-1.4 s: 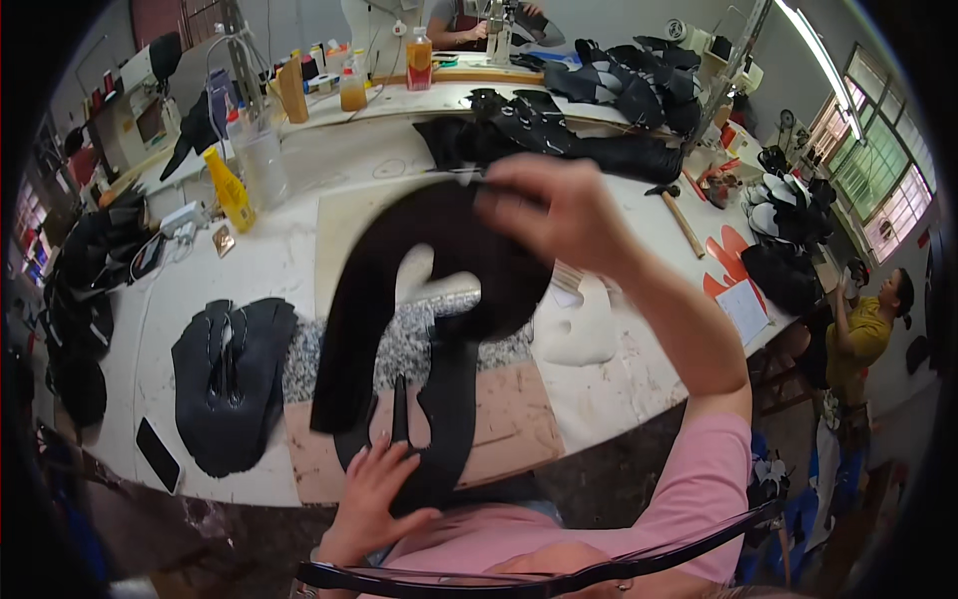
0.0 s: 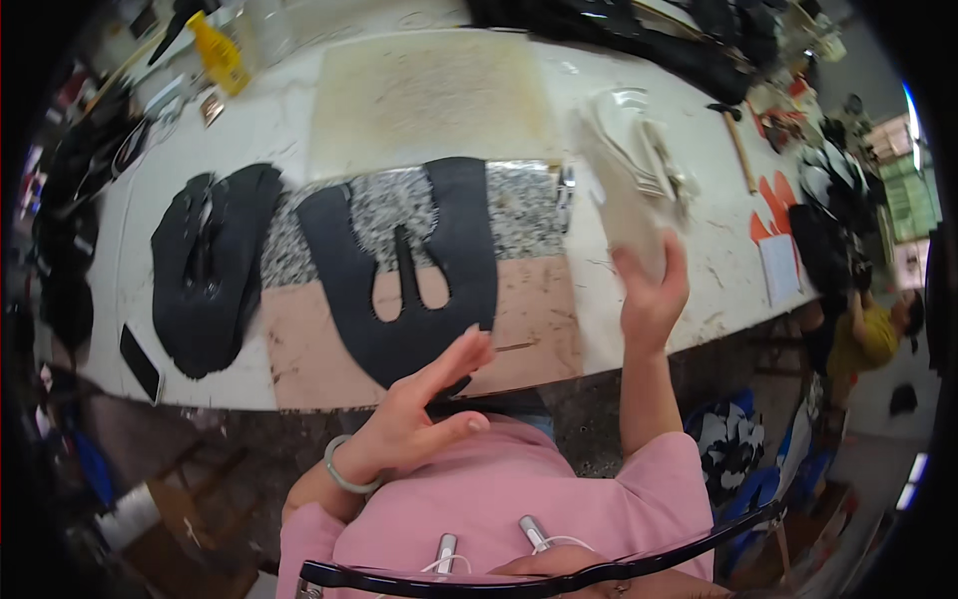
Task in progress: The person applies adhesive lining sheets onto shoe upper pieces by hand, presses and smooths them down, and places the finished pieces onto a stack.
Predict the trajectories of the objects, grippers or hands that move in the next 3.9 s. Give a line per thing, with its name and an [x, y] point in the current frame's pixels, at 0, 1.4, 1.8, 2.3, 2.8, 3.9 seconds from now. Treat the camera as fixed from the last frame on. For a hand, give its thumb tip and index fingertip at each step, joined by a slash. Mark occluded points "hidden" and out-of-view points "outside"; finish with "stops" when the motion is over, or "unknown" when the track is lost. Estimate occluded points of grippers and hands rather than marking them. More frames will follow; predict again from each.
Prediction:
black shoe upper: [412, 299] [412, 299] [412, 299] [412, 299] [412, 299] [418, 321]
white pad of adhesive lining sheets: [632, 222] [426, 349] [426, 351] [436, 345] [423, 343] [415, 375]
left hand: [480, 435]/[473, 332] [371, 345]/[332, 301] [373, 346]/[348, 300] [427, 414]/[421, 359] [405, 446]/[406, 421] [442, 427]/[447, 421]
right hand: [606, 264]/[625, 237] [472, 322]/[489, 270] [480, 326]/[486, 265] [495, 447]/[447, 401] [470, 404]/[445, 384] [459, 429]/[441, 401]

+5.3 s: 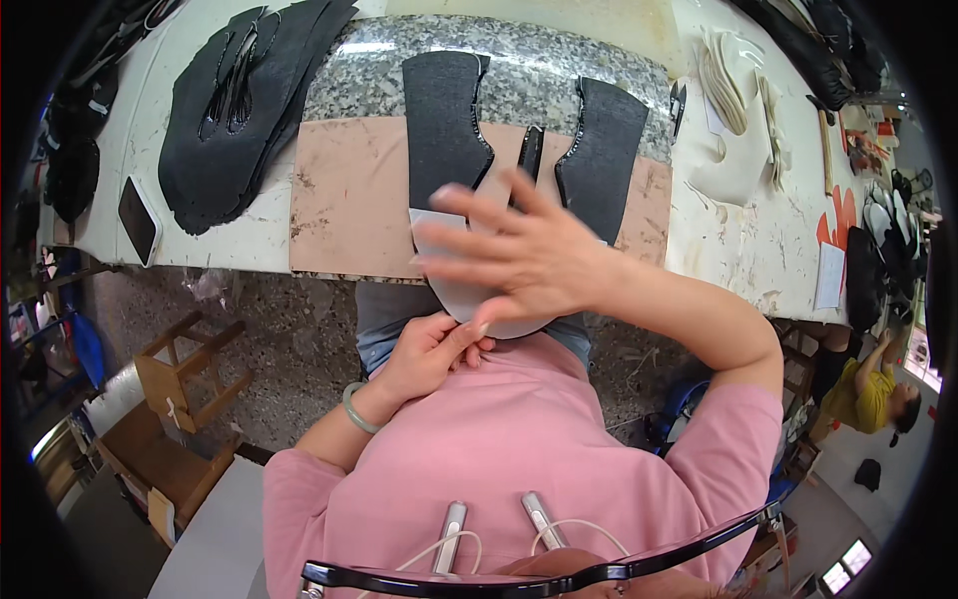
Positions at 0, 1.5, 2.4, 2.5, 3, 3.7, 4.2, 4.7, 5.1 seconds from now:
black shoe upper: [524, 195] [530, 195] [519, 222] [522, 225] [539, 225] [487, 266] [617, 186] hidden outside
light grey toe lining: [472, 285] [527, 265] [505, 285] [504, 285] [497, 277] [472, 329] [559, 232] hidden hidden
clear backing film: hidden hidden [517, 353] [509, 328] [520, 313] [713, 308] hidden hidden hidden
left hand: [476, 329]/[487, 344] [523, 338]/[518, 335] [513, 355]/[495, 343] [504, 353]/[494, 340] [494, 318]/[498, 293] [445, 355]/[452, 306] [527, 313]/[548, 232] [221, 180]/[200, 154] [242, 239]/[224, 181]
right hand: [473, 313]/[436, 213] [562, 332]/[551, 317] [535, 348]/[535, 339] [544, 331]/[544, 331] [510, 332]/[547, 306] [759, 292]/[760, 291] [646, 373]/[632, 335] unknown

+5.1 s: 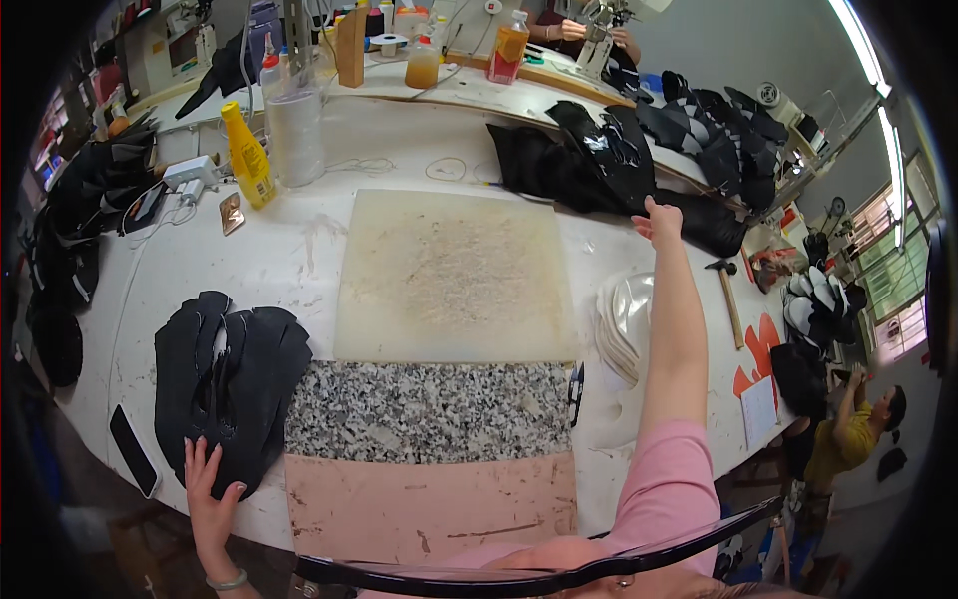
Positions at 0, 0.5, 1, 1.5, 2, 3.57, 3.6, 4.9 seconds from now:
black shoe upper: [220, 401] [220, 401] [191, 399] [443, 498] [452, 493] stops
white pad of adhesive lining sheets: [617, 416] [617, 416] [657, 399] [544, 523] outside [453, 534] [453, 534] [453, 525]
left hand: [238, 498]/[216, 449] [224, 483]/[215, 453] [168, 451]/[172, 446] [496, 581]/[488, 546] outside [402, 516]/[375, 472] [402, 515]/[374, 472] [430, 562]/[427, 521]
right hand: [645, 195]/[653, 203] [642, 397]/[654, 368] [649, 417]/[669, 390] [597, 531]/[576, 488] outside/[512, 598] [492, 511]/[514, 456] [491, 511]/[514, 456] [485, 585]/[458, 549]

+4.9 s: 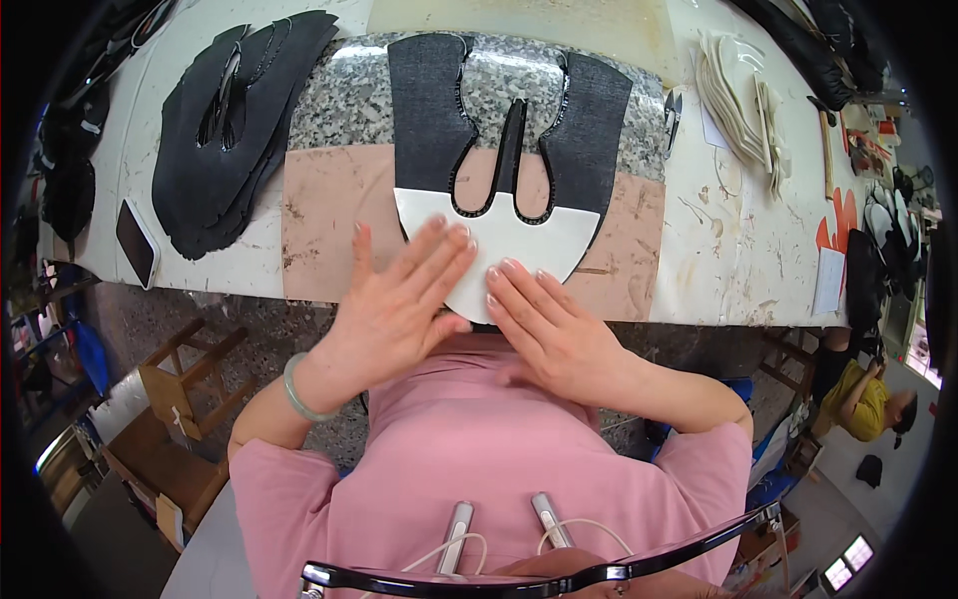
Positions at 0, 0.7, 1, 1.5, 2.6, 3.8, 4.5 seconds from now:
black shoe upper: [504, 183] [486, 218] [494, 223] [481, 224] [488, 251] [477, 283] [449, 297]
white pad of adhesive lining sheets: [497, 255] [487, 282] [500, 266] [740, 175] stops
light grey toe lining: hidden hidden [475, 300] [482, 291] [503, 294] [515, 290] [497, 290]
left hand: [458, 320]/[463, 257] [479, 354]/[485, 350] [482, 364]/[484, 359] [478, 339]/[484, 354] [491, 365]/[498, 364] [507, 365]/[502, 359] [490, 372]/[486, 355]
right hand: [522, 367]/[497, 303] [511, 360]/[506, 324] [578, 295]/[572, 275] [558, 300]/[556, 218] [540, 378]/[520, 360] [545, 358]/[535, 344] [527, 347]/[529, 341]

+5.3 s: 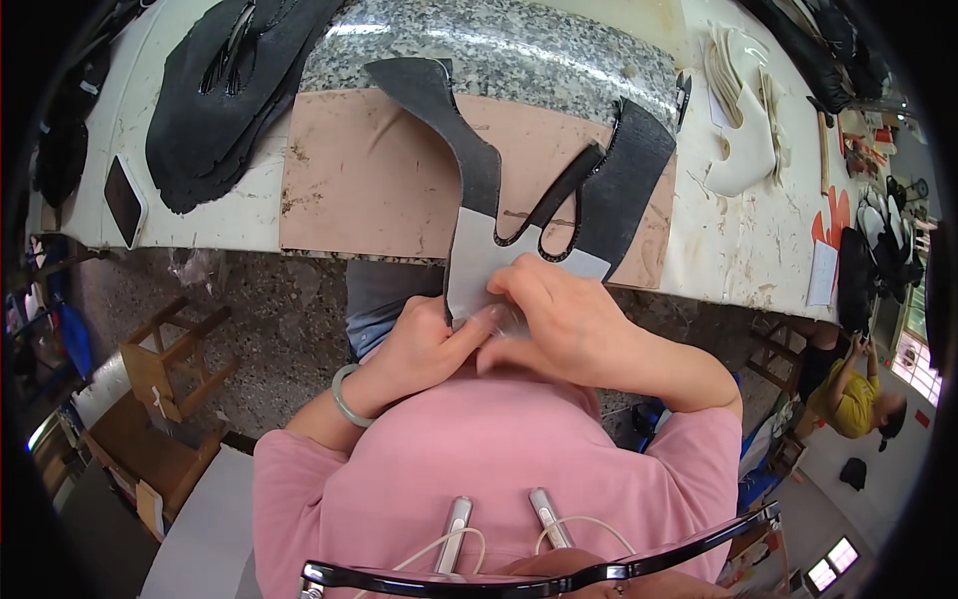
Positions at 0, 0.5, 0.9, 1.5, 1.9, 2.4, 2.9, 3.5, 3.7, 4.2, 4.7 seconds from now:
black shoe upper: [524, 225] [520, 253] [501, 209] outside hidden outside outside outside outside hidden hidden
black shoe upper: [220, 94] [220, 94] [220, 94] [220, 94] [220, 94] [220, 94] [220, 94] outside [417, 73] [527, 144] [527, 144]
white pad of adhesive lining sheets: [747, 153] [747, 153] [747, 153] [747, 153] [747, 153] [747, 153] [747, 153] [747, 153] [747, 153] [744, 165] [525, 278]
light grey toe lining: [491, 270] [533, 305] [483, 284] hidden hidden hidden hidden hidden hidden hidden hidden
clear backing film: [504, 311] [603, 235] [678, 273] hidden hidden hidden hidden hidden hidden hidden hidden
left hand: [490, 315]/[489, 315] [468, 331]/[463, 328] [472, 308]/[482, 299] [210, 512]/[437, 462] unknown
right hand: [496, 337]/[505, 294] [681, 211]/[681, 201] [685, 337]/[675, 308] outside unknown

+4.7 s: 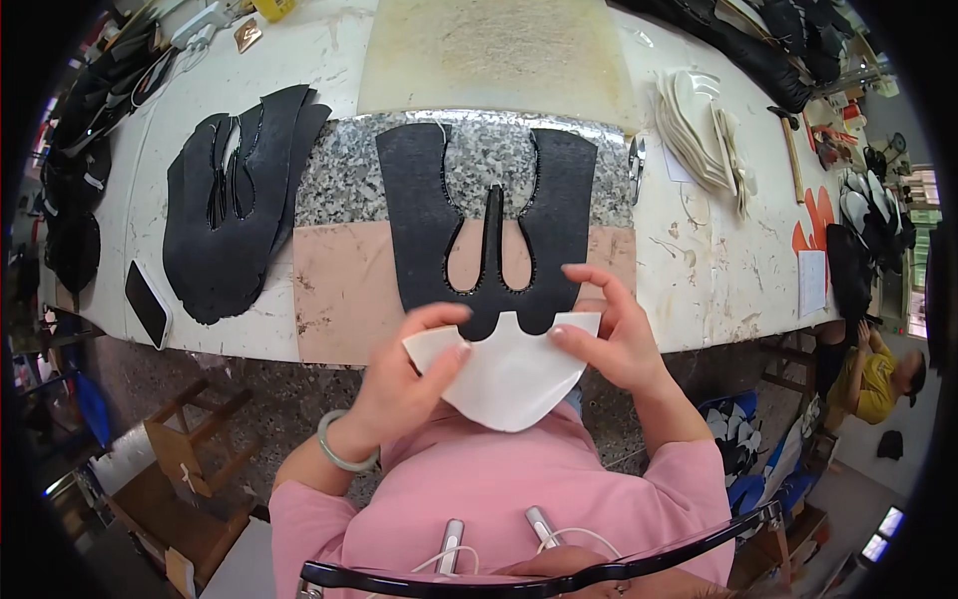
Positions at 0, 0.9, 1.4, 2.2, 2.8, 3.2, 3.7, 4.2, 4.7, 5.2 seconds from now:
white pad of adhesive lining sheets: [504, 371] [488, 330] [485, 328] [456, 323] [474, 329] [475, 345] [674, 195] [710, 242] stops
left hand: [465, 354]/[463, 314] [438, 303]/[409, 249] [453, 346]/[468, 309] [464, 386]/[471, 383] [478, 376]/[491, 388] [500, 397]/[504, 392] [478, 401]/[483, 406] [483, 388]/[491, 401] [476, 386]/[490, 401] [497, 396]/[501, 397]
right hand: [553, 346]/[559, 279] [534, 311]/[561, 241] [510, 415]/[490, 351] [483, 366]/[472, 294] [508, 392]/[496, 371] [519, 393]/[507, 371] [731, 184]/[728, 170] [463, 415]/[426, 331] [527, 359]/[501, 274] [529, 402]/[514, 384]

